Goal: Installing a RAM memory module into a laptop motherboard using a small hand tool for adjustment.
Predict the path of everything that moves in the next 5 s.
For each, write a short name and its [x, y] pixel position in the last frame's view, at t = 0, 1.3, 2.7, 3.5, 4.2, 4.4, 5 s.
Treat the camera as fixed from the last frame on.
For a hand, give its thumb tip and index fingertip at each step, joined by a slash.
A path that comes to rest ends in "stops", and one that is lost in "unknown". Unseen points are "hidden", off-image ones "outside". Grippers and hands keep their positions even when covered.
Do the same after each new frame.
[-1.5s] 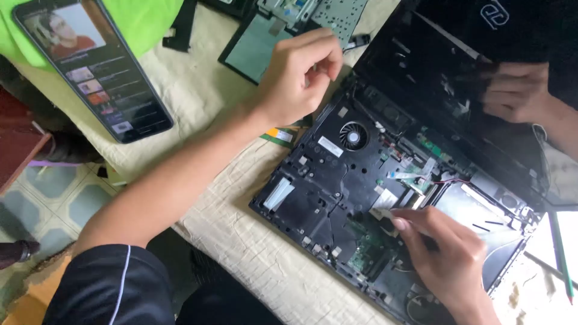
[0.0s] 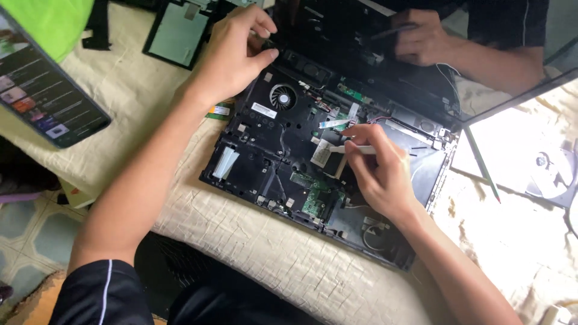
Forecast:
left hand: [274, 53]/[272, 34] [288, 70]/[269, 49] [312, 81]/[294, 87] [308, 74]/[296, 79] [313, 85]/[304, 77] stops
right hand: [351, 146]/[346, 136] [346, 148]/[345, 140] [344, 152]/[343, 147] stops

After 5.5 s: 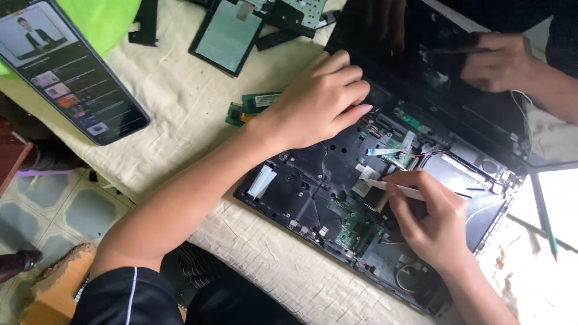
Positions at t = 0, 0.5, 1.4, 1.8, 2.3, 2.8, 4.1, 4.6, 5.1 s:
white pen-shaped hand tool: [400, 190] [398, 188] [399, 187] [399, 187] [399, 187] [399, 187] [404, 196] [405, 191] [414, 186]
left hand: [368, 106]/[353, 102] [366, 101]/[367, 96] [363, 93]/[361, 100] [359, 93]/[361, 101] [351, 94]/[361, 102] [352, 92]/[359, 103] [366, 106]/[365, 103] [363, 92]/[376, 86] [277, 30]/[257, 26]
right hand: [394, 187]/[389, 185] [393, 187]/[390, 182] [393, 186]/[393, 181] [393, 185]/[393, 181] [393, 186]/[392, 181] [394, 186]/[393, 181] [400, 193]/[404, 174] [399, 191]/[404, 176] [403, 181]/[398, 179]

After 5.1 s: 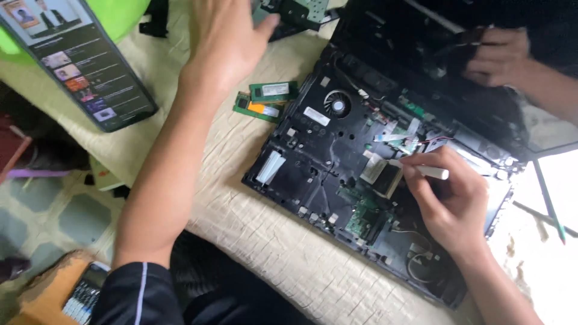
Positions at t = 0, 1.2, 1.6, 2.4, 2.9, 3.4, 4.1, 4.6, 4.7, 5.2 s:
white pen-shaped hand tool: [421, 169] [416, 168] [421, 167] [453, 148] [439, 159] [437, 156] [441, 152] stops
green RAM module with orange sticker: [257, 107] [267, 111] [353, 97] [391, 131] [389, 137] [388, 137] [388, 140] stops
left hand: [282, 22]/[263, 18] [264, 123]/[256, 107] [379, 96]/[354, 80] [392, 143]/[410, 114] [392, 143]/[415, 118] [391, 143]/[414, 119] [393, 146]/[416, 123] [390, 143]/[404, 111] [391, 145]/[397, 120] [394, 133]/[410, 124]
right hand: [409, 165]/[404, 164] [403, 167]/[398, 162] [406, 163]/[400, 161] [444, 147]/[429, 143] [419, 159]/[414, 152] [419, 157]/[416, 147] [428, 151]/[423, 141] [437, 148]/[429, 139] [437, 148]/[430, 139] [434, 149]/[425, 143]

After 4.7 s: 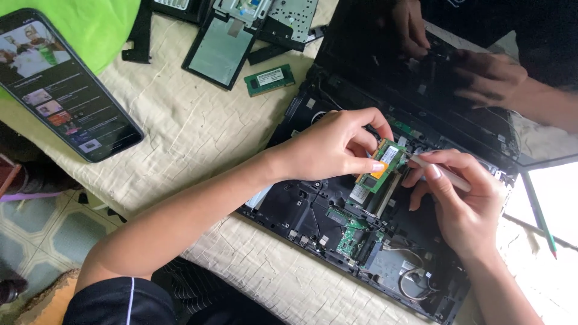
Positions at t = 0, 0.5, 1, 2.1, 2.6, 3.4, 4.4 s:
white pen-shaped hand tool: [441, 172] [440, 175] [439, 175] [437, 179] [439, 180] [441, 183] [428, 185]
left hand: [385, 170]/[390, 144] [387, 157]/[403, 148] [387, 176]/[408, 149] [379, 169]/[399, 147] [385, 166]/[395, 146] [383, 172]/[395, 151] [392, 170]/[380, 158]
right hand: [431, 170]/[423, 160] [427, 172]/[419, 164] [427, 171]/[419, 164] [423, 174]/[415, 168] [426, 174]/[418, 169] [427, 177]/[421, 172] [414, 184]/[410, 179]

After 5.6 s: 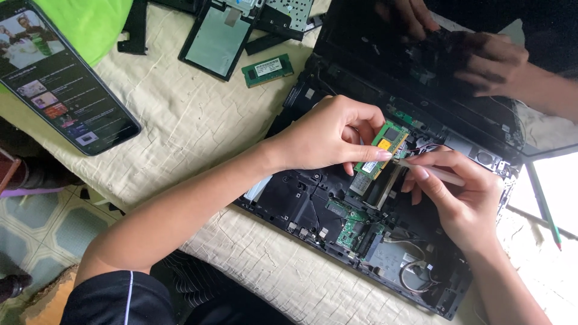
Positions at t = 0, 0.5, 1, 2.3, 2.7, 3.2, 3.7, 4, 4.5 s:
white pen-shaped hand tool: [431, 172] [431, 172] [436, 172] [436, 171] [435, 168] [435, 166] [443, 164] stops
green RAM module with orange sticker: [382, 150] [382, 154] [380, 159] [378, 161] [377, 163] [383, 156] [384, 155] [387, 152] [395, 147]
left hand: [390, 160]/[380, 151] [389, 167]/[382, 155] [387, 172]/[386, 159] [387, 172]/[374, 162] [386, 173]/[375, 165] [388, 166]/[389, 158] [388, 165]/[389, 158] [390, 165]/[392, 150] [387, 169]/[398, 149]
right hand: [416, 170]/[409, 164] [423, 165]/[411, 162] [430, 161]/[416, 162] [431, 161]/[423, 159] [429, 163]/[423, 155] [430, 160]/[424, 154] [436, 158]/[431, 153] [439, 156]/[434, 152] [429, 161]/[429, 154]

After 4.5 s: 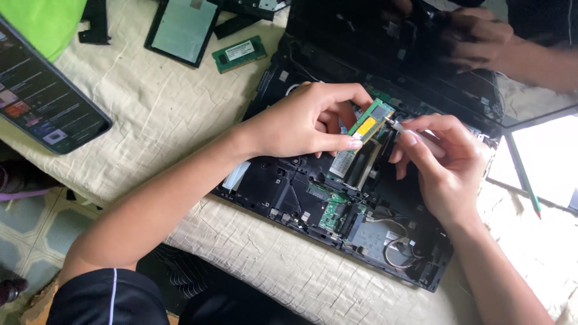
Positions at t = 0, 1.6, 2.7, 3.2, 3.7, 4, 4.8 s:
white pen-shaped hand tool: [420, 140] outside hidden hidden hidden outside [426, 111]
green RAM module with orange sticker: [368, 124] [361, 120] [357, 120] [358, 115] [358, 100] [357, 94] [356, 111]
left hand: [362, 148]/[371, 126] [358, 136]/[365, 123] [352, 132]/[365, 114] [354, 129]/[368, 109] [351, 114]/[366, 97] [355, 104]/[360, 103] [351, 128]/[373, 91]
right hand: [405, 137]/[405, 129] outside unknown

